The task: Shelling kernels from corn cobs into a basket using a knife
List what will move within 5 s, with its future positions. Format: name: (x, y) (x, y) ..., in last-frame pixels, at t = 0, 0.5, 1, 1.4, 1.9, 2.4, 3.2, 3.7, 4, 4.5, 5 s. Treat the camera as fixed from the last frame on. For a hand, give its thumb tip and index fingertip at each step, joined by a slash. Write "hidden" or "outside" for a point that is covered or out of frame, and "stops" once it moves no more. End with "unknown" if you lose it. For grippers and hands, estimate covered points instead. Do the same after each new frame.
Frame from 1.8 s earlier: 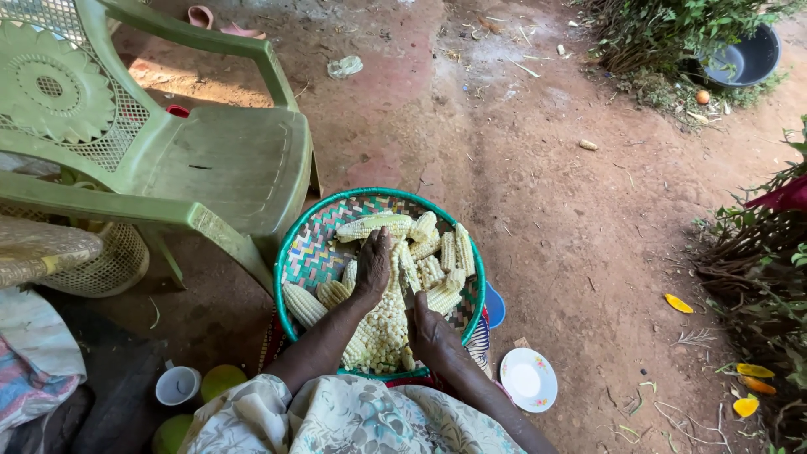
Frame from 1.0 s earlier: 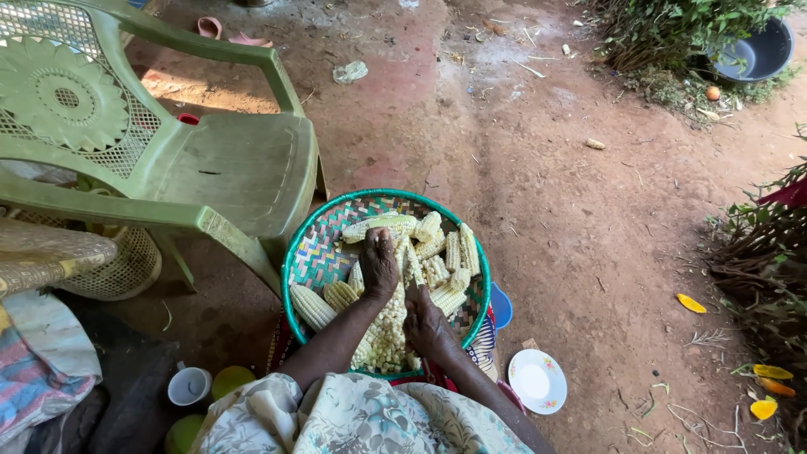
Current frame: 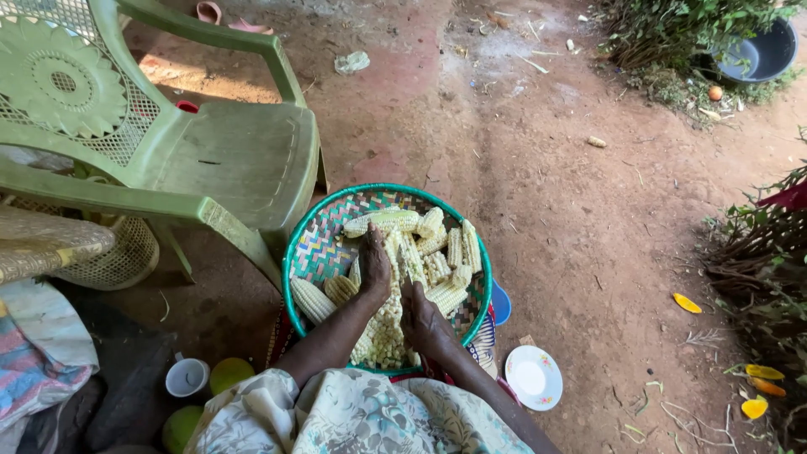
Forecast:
left hand: (372, 226)/(373, 223) (370, 227)/(390, 233) (376, 207)/(385, 224) (373, 222)/(390, 228) (373, 228)/(382, 233) (385, 237)/(398, 242) (391, 238)/(402, 243) (392, 239)/(405, 246) (396, 238)/(407, 244) (394, 234)/(405, 239) (376, 213)/(408, 236)
right hand: (404, 311)/(412, 281) (413, 305)/(423, 278) (405, 318)/(417, 288) (403, 320)/(421, 280) (402, 305)/(405, 302) (411, 311)/(417, 307) (412, 302)/(425, 286) (412, 308)/(427, 277) (409, 311)/(422, 288) (419, 307)/(429, 286) (400, 286)/(426, 248)

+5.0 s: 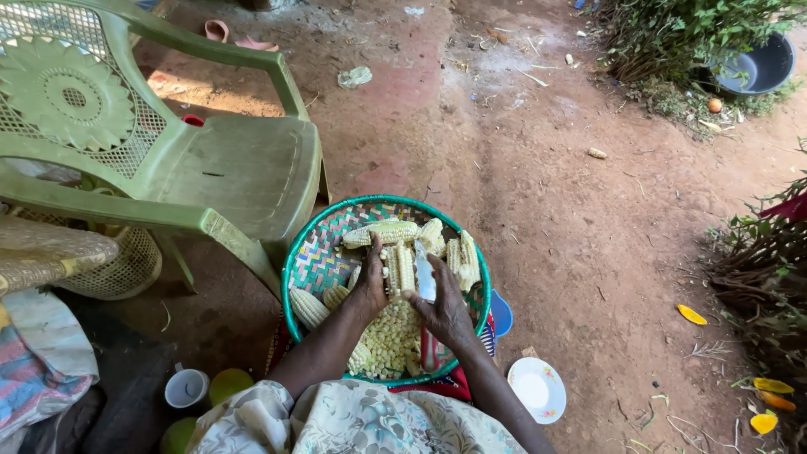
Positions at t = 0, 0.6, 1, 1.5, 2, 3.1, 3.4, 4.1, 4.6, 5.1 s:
partly shelled white corn cob: (400, 269) (429, 250) (409, 244) (406, 263) (409, 272) (425, 271) (420, 272) (431, 274) (438, 282) (432, 277)
left hand: (377, 220)/(409, 243) (412, 251)/(417, 275) (429, 265)/(425, 285) (422, 272)/(427, 291) (421, 294)/(421, 299) (432, 289)/(438, 301) (425, 287)/(429, 295) (427, 295)/(432, 301) (424, 304)/(432, 284) (419, 275)/(431, 298)
right hand: (402, 293)/(428, 255) (401, 283)/(437, 222) (431, 242)/(399, 226) (434, 242)/(394, 236) (412, 255)/(397, 252) (444, 255)/(419, 254) (433, 259)/(413, 255) (449, 257)/(423, 256) (451, 264)/(429, 267) (443, 273)/(425, 264)

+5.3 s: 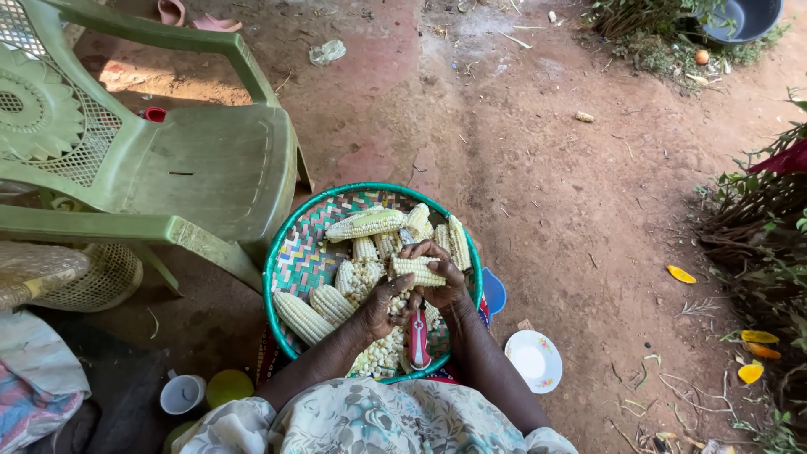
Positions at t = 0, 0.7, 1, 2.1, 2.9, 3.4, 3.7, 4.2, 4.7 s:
partly shelled white corn cob: (417, 270) (417, 272) (410, 269) (389, 264) (391, 263) (389, 263) (388, 262) (390, 265) (388, 256)
left hand: (412, 275)/(423, 292) (415, 294)/(417, 297) (402, 257)/(416, 289) (404, 285)/(399, 292) (409, 286)/(411, 290) (411, 285)/(410, 289) (412, 277)/(412, 285) (410, 292)/(411, 296) (398, 263)/(411, 270)
right hand: (429, 262)/(411, 256) (430, 261)/(413, 257) (419, 262)/(399, 254) (400, 254)/(380, 250) (404, 248)/(380, 245) (406, 248)/(382, 243) (409, 241)/(383, 245) (405, 237)/(379, 250) (406, 250)/(384, 240)

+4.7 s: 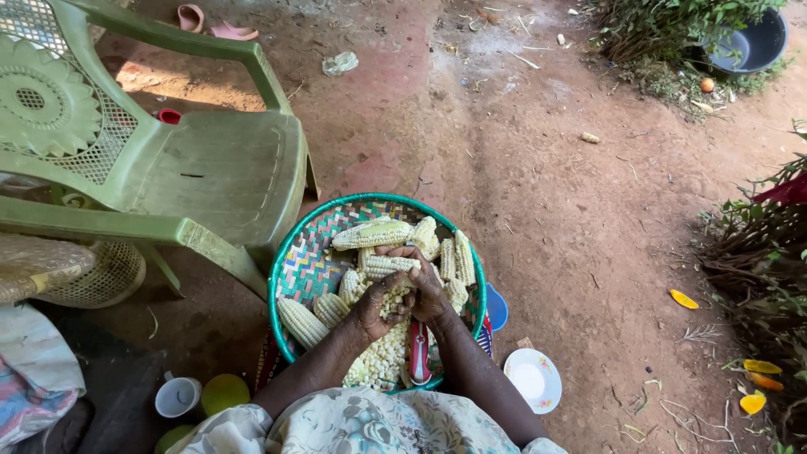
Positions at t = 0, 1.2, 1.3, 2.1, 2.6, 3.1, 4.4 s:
partly shelled white corn cob: (392, 267) (402, 269) (401, 271) (412, 269) (414, 271) (410, 273) (399, 272)
left hand: (402, 275)/(414, 282) (406, 285)/(406, 292) (405, 293)/(407, 297) (403, 274)/(413, 292) (396, 266)/(413, 293) (411, 294)/(410, 296) (407, 297)/(409, 296)
right hand: (411, 263)/(389, 251) (416, 262)/(402, 257) (415, 260)/(402, 256) (425, 256)/(410, 252) (424, 259)/(411, 255) (423, 259)/(410, 255) (408, 265)/(393, 258)

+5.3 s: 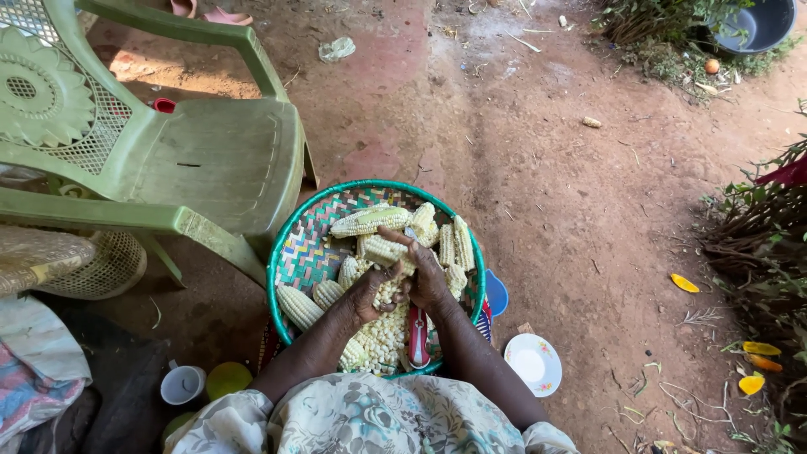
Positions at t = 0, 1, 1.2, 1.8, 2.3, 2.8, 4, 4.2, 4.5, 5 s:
partly shelled white corn cob: (388, 253) (386, 254) (389, 258) (413, 245) (404, 249) (388, 260) (396, 268) (402, 264) (396, 260) (393, 263)
left hand: (405, 264)/(409, 269) (413, 271)/(410, 281) (413, 277)/(409, 285) (403, 268)/(411, 259) (408, 260)/(411, 288) (414, 276)/(413, 290) (415, 291)/(414, 302) (413, 275)/(414, 295) (396, 256)/(414, 278) (403, 276)/(401, 286)
right hand: (415, 239)/(388, 225) (403, 239)/(383, 236) (405, 242)/(386, 241) (442, 231)/(413, 225) (443, 237)/(404, 229) (406, 249)/(383, 254) (411, 252)/(394, 251) (419, 249)/(401, 247) (418, 260)/(389, 250) (410, 253)/(390, 251)

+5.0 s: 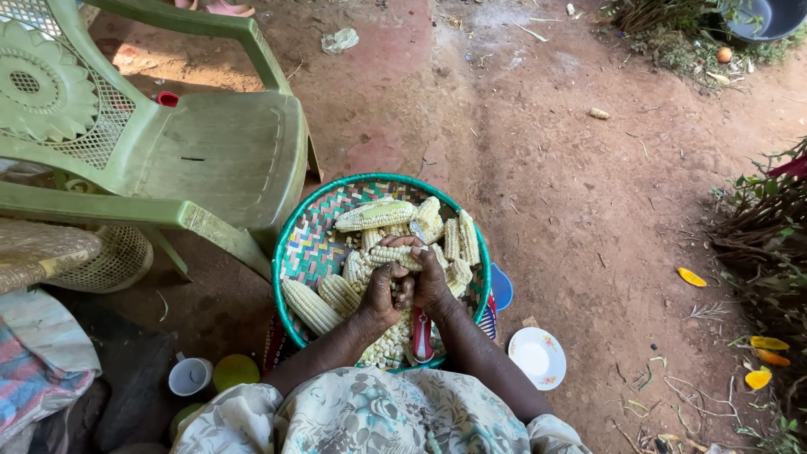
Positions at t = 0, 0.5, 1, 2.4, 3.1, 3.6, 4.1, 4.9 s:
partly shelled white corn cob: (396, 257) (413, 255) (414, 257) (410, 259) (418, 260) (399, 256) (401, 263) (396, 264)
left hand: (406, 270)/(404, 281) (401, 251)/(411, 270) (413, 274)/(419, 281) (410, 279)/(416, 283) (412, 274)/(415, 286) (397, 253)/(417, 275) (414, 272)/(415, 283) (418, 274)/(415, 285)
right hand: (413, 247)/(393, 245) (431, 242)/(409, 241) (434, 241)/(411, 243) (425, 246)/(409, 246) (434, 245)/(413, 248) (409, 255)/(387, 237) (415, 249)/(391, 249) (416, 238)/(388, 250)

